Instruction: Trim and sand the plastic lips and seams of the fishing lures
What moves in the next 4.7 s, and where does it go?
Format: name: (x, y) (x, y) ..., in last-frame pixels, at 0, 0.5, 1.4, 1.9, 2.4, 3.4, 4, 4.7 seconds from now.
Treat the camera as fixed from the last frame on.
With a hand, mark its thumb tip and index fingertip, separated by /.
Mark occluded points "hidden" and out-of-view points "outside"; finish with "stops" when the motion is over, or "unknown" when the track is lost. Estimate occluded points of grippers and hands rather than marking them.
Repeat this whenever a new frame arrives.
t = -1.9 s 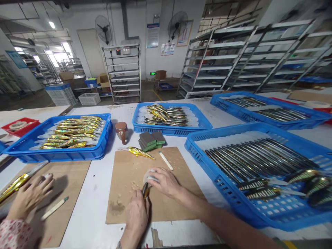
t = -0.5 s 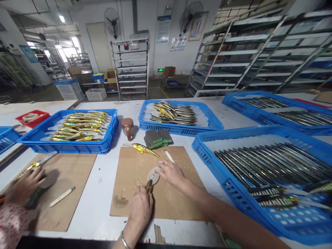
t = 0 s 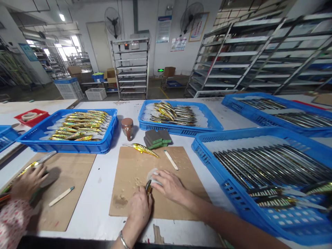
gold striped fishing lure with clear lip: (148, 187) (149, 187) (147, 185) (141, 187) (140, 190) (143, 192) (143, 200) (139, 202)
gray and green sanding sponge: (157, 179) (162, 167) (165, 170) (179, 173) (158, 198) (174, 202) (181, 209) (161, 201)
left hand: (146, 194)/(145, 194) (146, 194)/(145, 194) (146, 194)/(144, 192) (148, 196)/(145, 184) (150, 200)/(145, 187) (151, 201)/(147, 189) (151, 207)/(153, 198) (149, 207)/(151, 198)
right hand: (153, 177)/(152, 173) (155, 175)/(154, 172) (160, 179)/(159, 173) (175, 176)/(172, 171) (157, 214)/(154, 195) (170, 215)/(167, 200) (172, 221)/(170, 204) (159, 218)/(156, 202)

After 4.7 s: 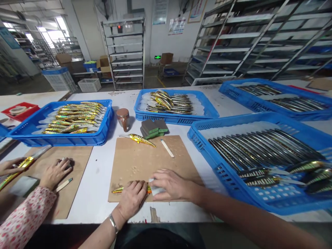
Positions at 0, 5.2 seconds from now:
gold striped fishing lure with clear lip: (136, 190) (269, 188)
gray and green sanding sponge: (157, 187) (192, 170)

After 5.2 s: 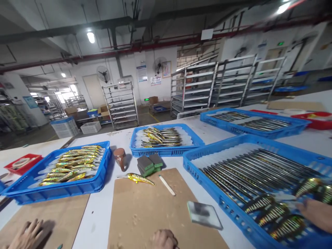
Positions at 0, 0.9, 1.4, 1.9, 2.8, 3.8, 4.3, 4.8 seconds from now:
gold striped fishing lure with clear lip: (139, 178) (140, 179) (134, 196) (131, 204) (138, 220) (141, 221) (141, 225) (141, 226)
gray and green sanding sponge: (204, 214) (204, 214) (204, 214) (204, 214) (188, 219) (202, 210) stops
flat wooden scraper stick: (167, 185) (167, 185) (167, 185) (167, 185) (167, 185) (172, 195) (170, 222) (160, 222)

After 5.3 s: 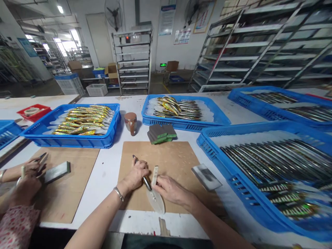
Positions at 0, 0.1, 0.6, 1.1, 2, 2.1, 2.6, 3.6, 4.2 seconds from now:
gold striped fishing lure with clear lip: (144, 178) (145, 179) (144, 179) (144, 179) (144, 179) (144, 179) (144, 176) (151, 182) (151, 189)
flat wooden scraper stick: (155, 176) (155, 176) (152, 172) (156, 176) (156, 176) (155, 175) (174, 170) (175, 177) (171, 186)
left hand: (144, 176)/(148, 178) (144, 176)/(149, 178) (147, 176)/(149, 179) (146, 176)/(148, 178) (145, 176)/(148, 179) (145, 175)/(148, 178) (142, 178)/(146, 176) (156, 180)/(151, 181) (158, 183)/(154, 184)
right hand: (154, 185)/(155, 189) (154, 185)/(155, 189) (151, 181)/(152, 184) (154, 186)/(155, 190) (153, 185)/(154, 188) (153, 184)/(153, 187) (165, 175)/(165, 180) (166, 178)/(161, 178) (166, 182)/(160, 182)

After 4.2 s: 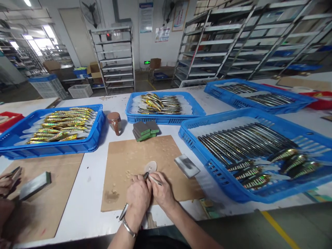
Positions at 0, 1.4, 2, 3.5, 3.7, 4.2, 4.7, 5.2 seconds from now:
gold striped fishing lure with clear lip: (139, 187) (141, 187) (140, 187) (139, 186) (139, 186) (136, 179) stops
gray and green sanding sponge: (187, 166) (187, 166) (187, 166) (187, 166) (187, 166) (187, 166) (181, 162) (157, 162)
flat wooden scraper stick: (156, 181) (156, 179) (158, 180) (157, 178) (157, 181) (174, 167) (173, 174) (173, 174)
left hand: (145, 180)/(142, 182) (146, 181)/(143, 182) (145, 181)/(142, 182) (144, 179)/(142, 181) (145, 180)/(142, 181) (136, 183)/(136, 181) (135, 182)/(135, 182) (136, 182)/(133, 178)
right hand: (152, 178)/(147, 179) (153, 178)/(148, 180) (153, 179)/(150, 181) (153, 178)/(149, 178) (152, 179)/(147, 181) (161, 167)/(156, 170) (178, 164)/(179, 157) (154, 163)/(151, 158)

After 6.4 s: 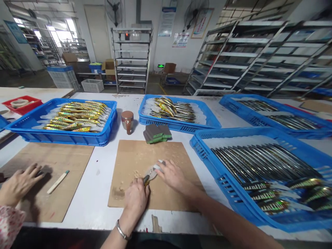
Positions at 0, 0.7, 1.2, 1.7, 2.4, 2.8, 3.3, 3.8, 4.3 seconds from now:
gray and green sanding sponge: (161, 168) (156, 174) (157, 176) (164, 166) (158, 170) (156, 172) (162, 164) (157, 170) (158, 168)
right hand: (156, 175)/(155, 168) (153, 179)/(152, 169) (155, 183)/(152, 174) (159, 166)/(158, 161) (155, 171)/(153, 165) (154, 175)/(152, 168) (157, 170)/(156, 164) (154, 174)/(152, 167) (155, 172)/(155, 165)

